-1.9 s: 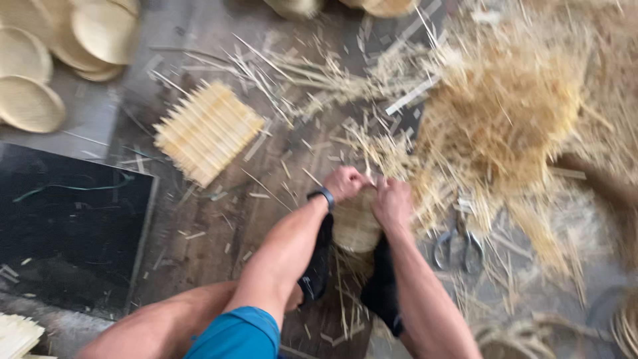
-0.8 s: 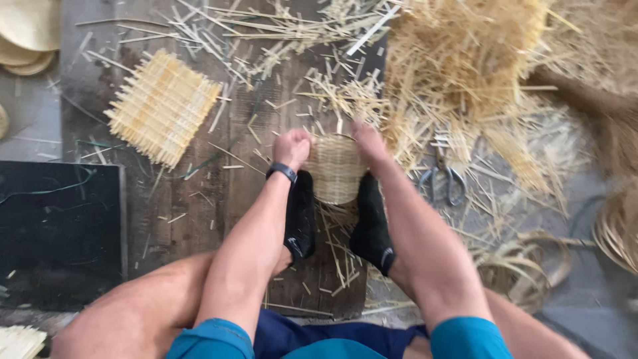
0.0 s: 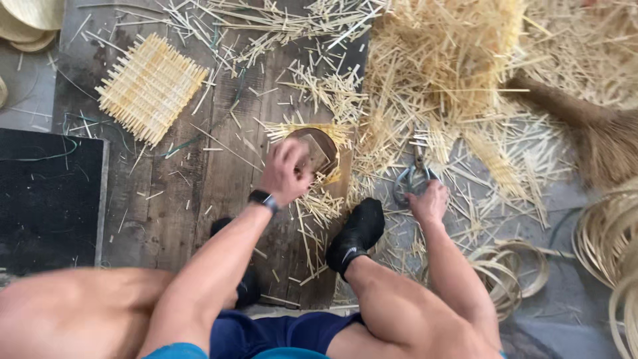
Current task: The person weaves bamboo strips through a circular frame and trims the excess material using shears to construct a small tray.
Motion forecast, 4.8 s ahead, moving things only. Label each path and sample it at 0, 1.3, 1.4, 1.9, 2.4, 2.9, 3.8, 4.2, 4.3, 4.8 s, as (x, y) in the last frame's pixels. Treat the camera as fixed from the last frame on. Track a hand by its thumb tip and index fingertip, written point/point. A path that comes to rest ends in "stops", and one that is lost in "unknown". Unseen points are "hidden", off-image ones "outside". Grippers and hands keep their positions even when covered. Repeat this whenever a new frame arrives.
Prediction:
round woven bamboo tray: (311, 152) (324, 142) (327, 144) (322, 148) (328, 145) (329, 148) (325, 149) (325, 151) (323, 149) (319, 143)
round wooden mold with block handle: (312, 153) (325, 142) (328, 145) (324, 150) (329, 145) (330, 149) (327, 151) (327, 154) (324, 152) (320, 144)
metal shears: (419, 170) (377, 157) (374, 162) (375, 162) (379, 159) (381, 163) (374, 156) (372, 160) (377, 161) (371, 155)
left hand: (312, 175)/(303, 150) (332, 164)/(336, 129) (332, 165)/(339, 131) (327, 172)/(340, 137) (330, 168)/(324, 121) (326, 172)/(330, 124) (334, 176)/(332, 130) (325, 172)/(331, 133) (320, 171)/(332, 134) (335, 166)/(308, 120)
right hand: (407, 194)/(429, 182) (379, 166)/(397, 162) (376, 164)/(395, 158) (384, 166)/(397, 159) (386, 168)/(400, 163) (385, 173)/(401, 172) (380, 168)/(396, 163) (386, 170)/(398, 162) (389, 169)/(399, 166) (385, 167)/(394, 160)

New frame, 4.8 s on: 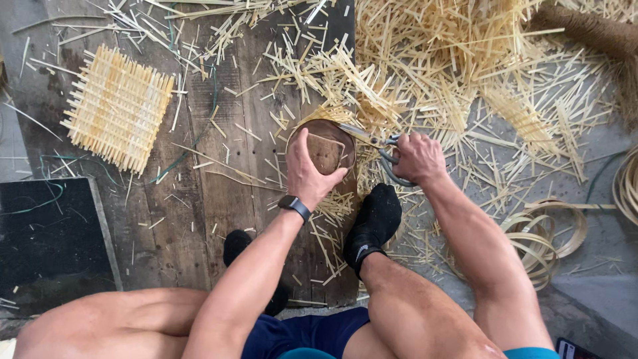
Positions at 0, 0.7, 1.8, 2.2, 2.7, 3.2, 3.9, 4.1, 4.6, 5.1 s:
round woven bamboo tray: (321, 150) (325, 158) (340, 160) (333, 159) (334, 161) (337, 159) (345, 146) (344, 143) (339, 133) (308, 152)
round wooden mold with block handle: (322, 151) (327, 158) (336, 167) (333, 161) (334, 161) (339, 158) (347, 166) (346, 163) (344, 161) (394, 190)
metal shears: (381, 144) (384, 147) (421, 121) stops
left hand: (342, 171)/(305, 126) (330, 182)/(340, 130) (340, 136)/(335, 128) (311, 130)/(305, 126) (305, 153)/(299, 148) (319, 174)/(320, 169) (341, 143)/(341, 130) (338, 135)/(339, 127) (325, 123)/(330, 125) (282, 156)/(282, 155)
right hand: (398, 156)/(407, 146) (397, 156)/(411, 144) (364, 154)/(364, 152) (362, 162)/(367, 163) (363, 168)/(361, 171) (356, 175)/(352, 178) (351, 161)/(345, 159) (345, 159)/(345, 155) (351, 164)/(352, 159) (425, 173)/(391, 151)

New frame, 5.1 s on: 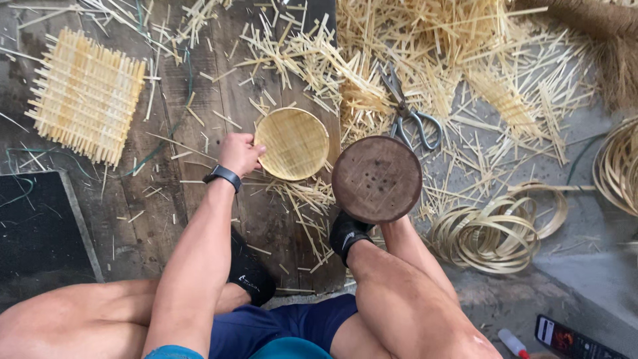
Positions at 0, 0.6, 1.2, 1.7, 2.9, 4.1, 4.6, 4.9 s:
round woven bamboo tray: (291, 144) (290, 135) (248, 14) hidden hidden hidden hidden hidden
round wooden mold with block handle: (377, 179) (370, 168) (372, 164) (354, 166) (296, 117) hidden hidden hidden
square woven bamboo mat: (87, 96) (87, 96) (87, 96) (87, 96) (68, 74) (271, 125) stops
left hand: (265, 149)/(264, 147) (273, 160)/(259, 149) (203, 16)/(198, 4) (304, 121)/(306, 145) (129, 121)/(117, 110) (296, 112)/(321, 89) (291, 133)/(314, 87) (297, 105)/(312, 84)
right hand: (406, 161)/(373, 141) (398, 150)/(362, 134) (391, 149)/(358, 144) (387, 148)/(361, 141) (351, 146)/(345, 148) (325, 127)/(342, 105) (321, 154)/(338, 137) (322, 155)/(338, 138)

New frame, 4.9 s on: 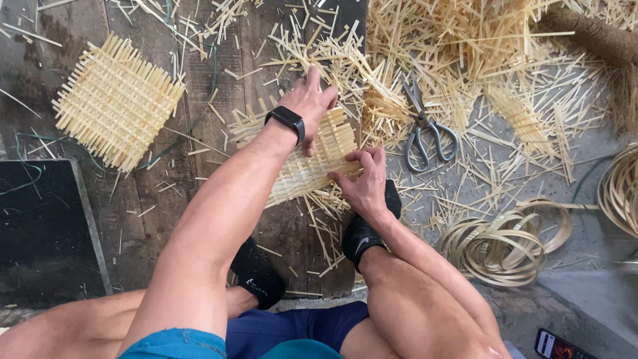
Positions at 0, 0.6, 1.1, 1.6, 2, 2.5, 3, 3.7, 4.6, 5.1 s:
square woven bamboo mat: (294, 150) (297, 149) (298, 141) (298, 140) (295, 138) (296, 164) (298, 162) (292, 135) (293, 140) (293, 131)
left hand: (310, 121)/(328, 102) (304, 151)/(302, 100) (262, 152)/(259, 143) (262, 152)/(257, 144) (260, 145)/(250, 130) (292, 150)/(280, 101) (300, 162)/(295, 123) (279, 145)/(226, 121) (261, 152)/(253, 141) (306, 173)/(305, 184)
right hand: (332, 174)/(351, 159) (345, 159)/(370, 140) (337, 148)/(340, 139) (337, 148)/(341, 139) (336, 149)/(355, 135) (310, 167)/(308, 105) (311, 163)/(310, 112) (333, 162)/(349, 143) (328, 148)/(333, 140) (333, 139)/(340, 136)

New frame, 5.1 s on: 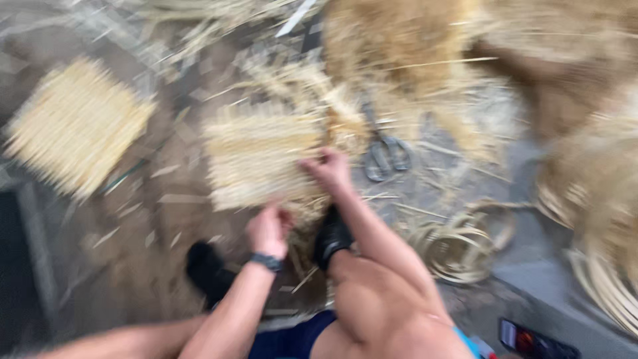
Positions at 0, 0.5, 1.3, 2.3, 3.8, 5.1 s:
square woven bamboo mat: (264, 158) (271, 155) (278, 154) (275, 154) (280, 146) (280, 146)
thin bamboo hoop: hidden hidden hidden hidden (453, 216) (350, 221)
left hand: (278, 197)/(279, 208) (269, 191)/(268, 186) (271, 186)/(273, 183) (270, 182)/(272, 185) (291, 200)/(291, 198) (297, 113)/(330, 151)
right hand: (301, 163)/(308, 160) (304, 157)/(309, 151) (306, 145)/(312, 139) (437, 206)/(441, 203) (442, 204)/(446, 200) (316, 179)/(316, 170)

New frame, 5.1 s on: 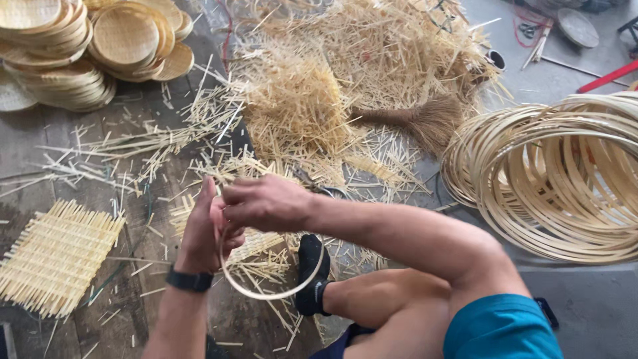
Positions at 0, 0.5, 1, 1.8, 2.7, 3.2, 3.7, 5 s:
square woven bamboo mat: (229, 224) (229, 224) (229, 224) (229, 224) (229, 224) (229, 224) (229, 224) (208, 229)
thin bamboo hoop: (271, 242) (264, 241) (229, 223) (215, 221) (219, 232) (221, 232) (219, 232) (213, 231)
left hand: (206, 183)/(238, 200) (196, 197)/(215, 221) (180, 202)/(192, 212) (174, 224)/(177, 226) (188, 244)/(184, 244) (189, 243)/(186, 244) (188, 245)/(183, 244) (195, 205)/(197, 205)
right hand: (232, 219)/(230, 214) (223, 218)/(219, 207) (260, 175)/(248, 192) (246, 210)/(249, 206) (246, 216)/(248, 212) (246, 216)/(250, 212) (247, 218)/(250, 215) (206, 203)/(205, 202)

